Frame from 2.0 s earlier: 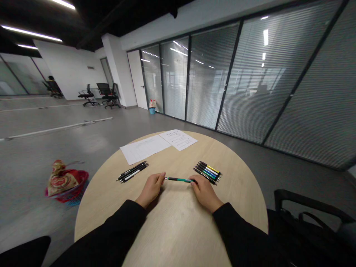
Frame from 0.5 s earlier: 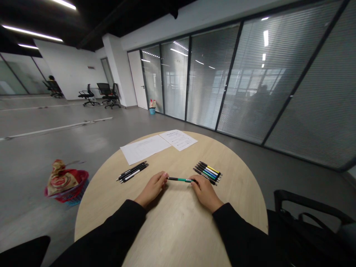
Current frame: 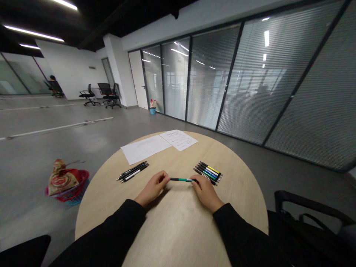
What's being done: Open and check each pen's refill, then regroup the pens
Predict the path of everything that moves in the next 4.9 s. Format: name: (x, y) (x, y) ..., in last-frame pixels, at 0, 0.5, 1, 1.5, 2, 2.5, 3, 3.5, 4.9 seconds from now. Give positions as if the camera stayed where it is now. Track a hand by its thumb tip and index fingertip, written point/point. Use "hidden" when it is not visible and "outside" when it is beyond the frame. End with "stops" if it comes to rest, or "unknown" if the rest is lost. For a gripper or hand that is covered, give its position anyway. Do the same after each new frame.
green pen with black grip: (181, 179) (181, 179) (181, 179) (181, 180) (181, 180) (176, 181) stops
left hand: (171, 178)/(167, 183) (170, 175)/(169, 183) (171, 177)/(167, 183) (170, 174)/(167, 185) (171, 176)/(167, 184) (167, 172)/(164, 177) (177, 182)/(176, 183) (178, 185)/(176, 190) (179, 184)/(175, 190)
right hand: (193, 182)/(189, 181) (194, 182)/(189, 181) (193, 182)/(189, 181) (193, 182)/(189, 181) (193, 182)/(189, 181) (186, 191)/(179, 186) (177, 204)/(174, 202) stops

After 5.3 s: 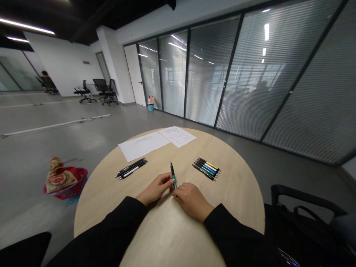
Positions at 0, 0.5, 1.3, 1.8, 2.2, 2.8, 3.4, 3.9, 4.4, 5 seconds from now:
green pen with black grip: (174, 177) (174, 177) (173, 179) (196, 175) (202, 176) stops
left hand: (177, 181)/(173, 187) (177, 181)/(173, 187) (177, 182)/(173, 187) (178, 182)/(175, 188) (178, 182)/(175, 187) (177, 183)/(175, 187) (177, 183)/(175, 187) (173, 179)/(172, 183) (143, 169)/(142, 164) (139, 168)/(140, 166)
right hand: (175, 199)/(175, 199) (175, 199)/(174, 198) (178, 195)/(177, 190) (203, 182)/(205, 183) (208, 181)/(209, 181) (208, 180)/(209, 181) (209, 180)/(209, 181) (212, 178)/(209, 178) (226, 162)/(222, 162) (225, 159)/(220, 159)

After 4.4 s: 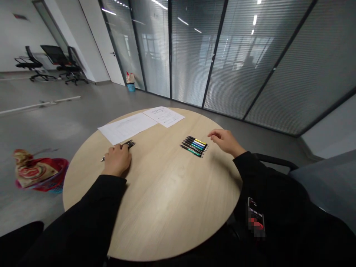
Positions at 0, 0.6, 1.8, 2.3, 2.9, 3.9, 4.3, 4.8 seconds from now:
left hand: (130, 152)/(128, 147) (124, 151)/(125, 149) (163, 153)/(162, 152) (159, 155)/(158, 155) stops
right hand: (213, 137)/(208, 138) (211, 134)/(207, 135) (174, 154)/(171, 152) (179, 153)/(175, 150) (181, 151)/(178, 149) (183, 150)/(182, 150) stops

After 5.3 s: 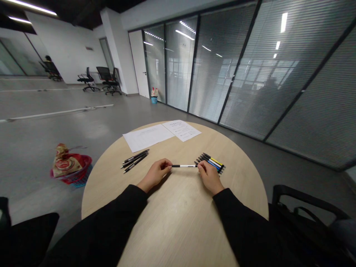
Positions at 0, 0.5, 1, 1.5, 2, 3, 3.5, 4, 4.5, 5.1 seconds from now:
right hand: (199, 166)/(198, 169) (199, 165)/(198, 170) (199, 165)/(199, 171) (199, 165)/(199, 173) (196, 170)/(193, 168) (195, 172)/(189, 171) stops

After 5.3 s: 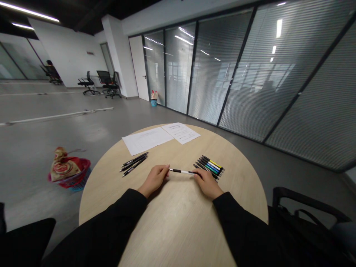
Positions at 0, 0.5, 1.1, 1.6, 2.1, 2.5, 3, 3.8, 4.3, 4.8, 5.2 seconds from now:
white pen with black grip: (184, 172) (184, 171) (184, 172) (184, 173) (187, 168) (188, 168) (187, 169) (186, 171) (191, 167) (197, 161) (189, 171)
thin ink refill: hidden hidden hidden hidden hidden hidden hidden hidden (175, 167) (172, 160) (173, 162)
left hand: (171, 165)/(168, 177) (174, 171)/(174, 172) (173, 168)/(170, 175) (173, 167)/(167, 177) (170, 168)/(169, 168) (169, 171)/(170, 170) (167, 173)/(169, 173) (173, 171)/(173, 173) (170, 168)/(170, 170) (165, 164)/(165, 166) (166, 165)/(166, 168)
right hand: (195, 175)/(190, 174) (195, 175)/(190, 174) (194, 175)/(190, 174) (195, 175)/(190, 173) (198, 172)/(193, 170) (199, 171)/(194, 170) (198, 172)/(193, 170) (197, 173)/(192, 172) (202, 169)/(197, 167) (208, 165)/(204, 162) (197, 173)/(192, 170)

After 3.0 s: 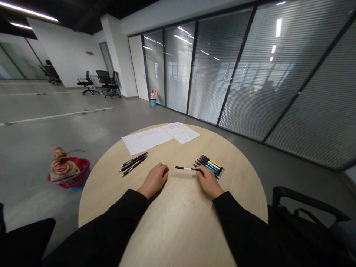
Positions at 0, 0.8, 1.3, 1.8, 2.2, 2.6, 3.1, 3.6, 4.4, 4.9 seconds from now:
white pen with black grip: (187, 168) (186, 171) (191, 167) (197, 161) (188, 170) (187, 173) stops
thin ink refill: hidden hidden (175, 167) (172, 160) (173, 161) (175, 164) (177, 165) (182, 170) (186, 169) (187, 170)
left hand: (167, 173)/(169, 173) (173, 171)/(173, 173) (169, 168)/(170, 170) (164, 164)/(165, 166) (166, 165)/(166, 168) (168, 167)/(168, 169) (170, 168)/(170, 171) (172, 170)/(173, 173) (170, 168)/(170, 170) (166, 168)/(166, 169)
right hand: (198, 172)/(193, 170) (197, 173)/(192, 172) (202, 169)/(197, 166) (208, 165)/(204, 162) (197, 173)/(192, 169) (196, 179)/(191, 175) (194, 180)/(191, 176) (196, 174)/(194, 168) (198, 172)/(195, 174) (197, 173)/(195, 175)

